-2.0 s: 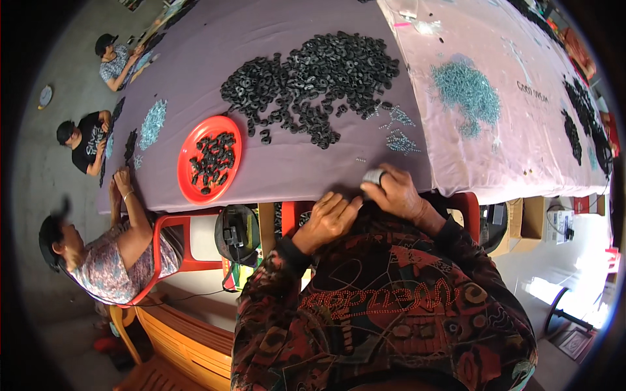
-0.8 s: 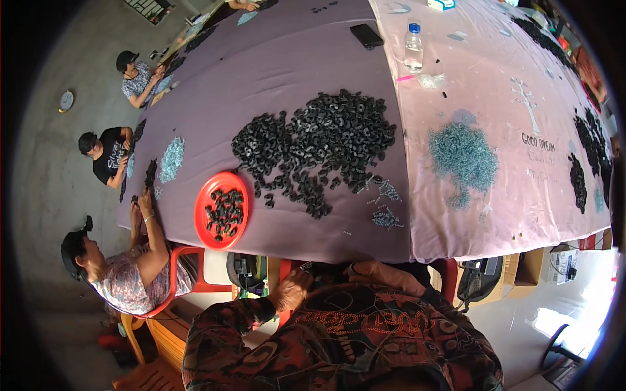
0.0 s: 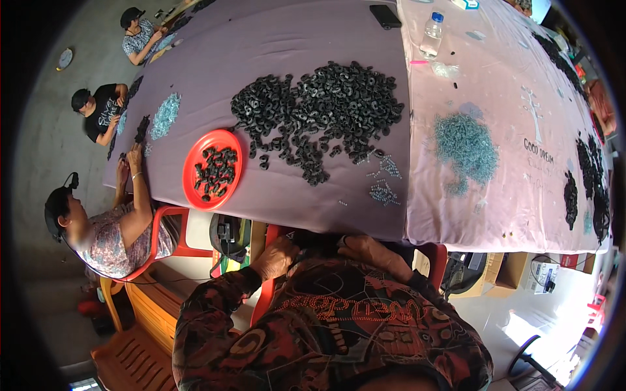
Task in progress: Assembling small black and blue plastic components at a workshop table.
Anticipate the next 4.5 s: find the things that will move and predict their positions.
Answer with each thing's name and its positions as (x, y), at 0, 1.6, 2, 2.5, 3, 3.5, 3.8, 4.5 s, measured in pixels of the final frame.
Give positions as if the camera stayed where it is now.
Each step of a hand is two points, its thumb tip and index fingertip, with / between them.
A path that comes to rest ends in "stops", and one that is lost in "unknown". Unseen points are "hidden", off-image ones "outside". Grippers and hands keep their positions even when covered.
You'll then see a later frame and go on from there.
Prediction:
small black plastic clip half: (264, 158) (264, 158) hidden hidden hidden (303, 165) (331, 187) (349, 203)
left hand: (295, 263)/(294, 253) (295, 202)/(294, 199) (273, 159)/(265, 155) (274, 148)/(268, 146) (271, 148)/(267, 147) (298, 163)/(302, 157) (330, 192)/(330, 184) (347, 208)/(348, 204)
right hand: (341, 252)/(347, 249) (342, 241)/(339, 237) (341, 240)/(340, 236) (343, 213)/(340, 209) (369, 189)/(368, 184) (371, 191)/(370, 184) (370, 195)/(371, 186) (359, 205)/(361, 196)

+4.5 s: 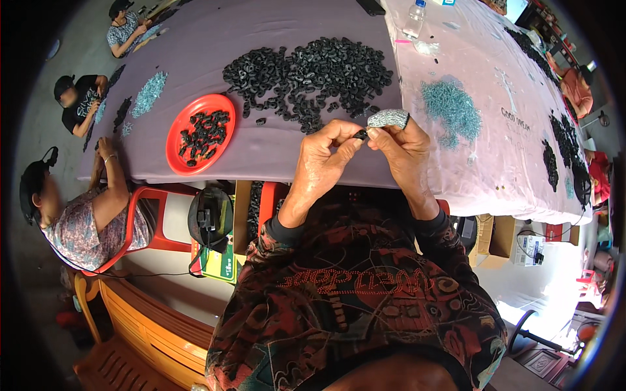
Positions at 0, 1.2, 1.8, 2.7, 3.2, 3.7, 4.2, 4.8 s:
small black plastic clip half: (360, 135) (301, 109) (302, 109) (307, 109) (305, 109) (304, 110) (293, 108) (292, 107)
small cluster of light blue springs: (381, 141) (381, 141) (379, 139) (377, 133) (371, 135) stops
left hand: (358, 141)/(359, 135) (297, 112)/(300, 104) (295, 112)/(300, 104) (300, 111)/(305, 104) (300, 112)/(304, 105) (299, 112)/(302, 105) (286, 112)/(292, 104) unknown
right hand: (373, 131)/(374, 122) (409, 109)/(414, 112) (388, 148)/(393, 137) (396, 132)/(397, 127) (381, 131)/(383, 129) stops

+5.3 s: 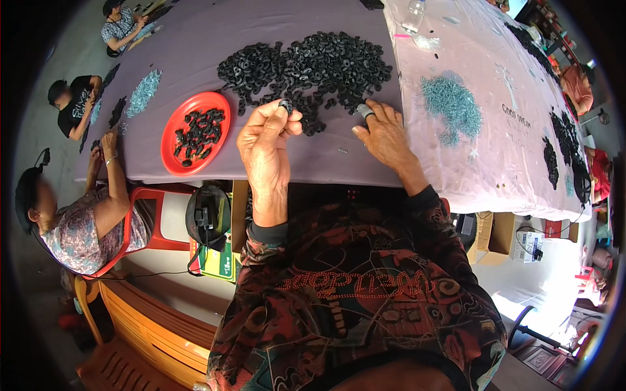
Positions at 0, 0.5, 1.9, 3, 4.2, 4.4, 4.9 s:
small black plastic clip half: (287, 107) (284, 107) (313, 113) (235, 107) (278, 104) (280, 105) (299, 108)
left hand: (277, 109)/(284, 102) (277, 109)/(282, 102) (312, 116)/(314, 103) (230, 111)/(233, 104) (272, 108)/(277, 101) (275, 108)/(280, 101) (292, 111)/(296, 104)
right hand: (356, 130)/(367, 112) (368, 117)/(373, 114) (373, 94)/(373, 98) (324, 130)/(332, 118) (332, 105)/(334, 103) (335, 99)/(333, 102) (359, 124)/(352, 117)

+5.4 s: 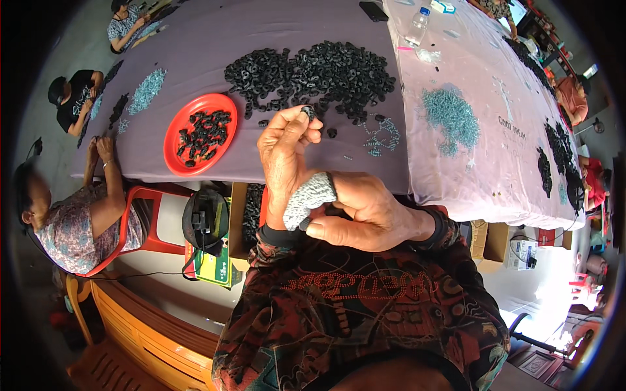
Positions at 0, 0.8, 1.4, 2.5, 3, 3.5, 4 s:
small black plastic clip half: (307, 112) (311, 113) (315, 116) (363, 137) (377, 149) (380, 154) (379, 154)
small black plastic clip half: (304, 224) hidden hidden (392, 137) (383, 146) (386, 151) (386, 152)
left hand: (302, 114)/(308, 109) (304, 116)/(311, 110) (309, 117)/(315, 112) (360, 140)/(362, 132) (376, 153)/(377, 151) (379, 158)/(380, 155) (376, 159)/(378, 154)
right hand: (311, 231)/(302, 218) outside/(228, 382) (236, 386)/(239, 355) (398, 137)/(394, 125) (390, 142)/(387, 138) (391, 152)/(390, 147) (391, 159)/(399, 158)

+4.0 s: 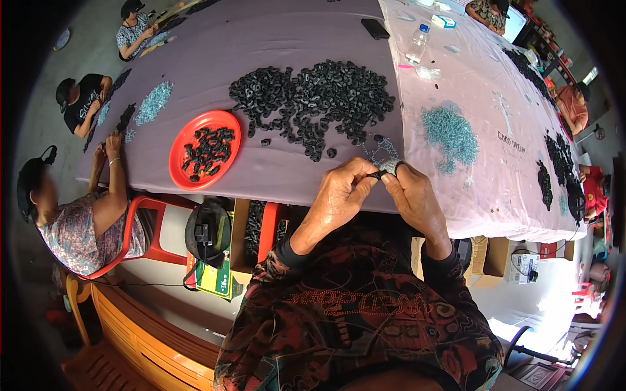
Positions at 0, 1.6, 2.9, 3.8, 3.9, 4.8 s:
left hand: (372, 180)/(374, 175) (373, 174)/(372, 169) (369, 169)/(367, 169) stops
right hand: (387, 179)/(394, 179) (386, 173)/(393, 176) (382, 178)/(384, 172) (364, 177)/(372, 169) stops

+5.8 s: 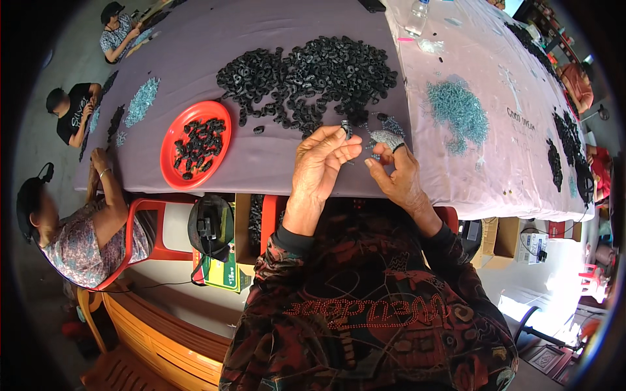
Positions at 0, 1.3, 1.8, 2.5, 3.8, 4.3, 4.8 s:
small black plastic clip half: (346, 129) (371, 152) hidden hidden (350, 129) (330, 121) hidden
small black plastic clip half: (348, 131) (373, 154) hidden hidden (352, 130) (332, 122) hidden
left hand: (337, 130)/(343, 129) (365, 146)/(371, 148) (351, 132)/(354, 139) (309, 118)/(314, 127) (359, 140)/(349, 116) (337, 128)/(325, 112) (215, 130)/(215, 130)
right hand: (368, 164)/(380, 147) (363, 166)/(374, 144) (376, 156)/(386, 133) (377, 151)/(378, 148) (362, 166)/(362, 162) stops

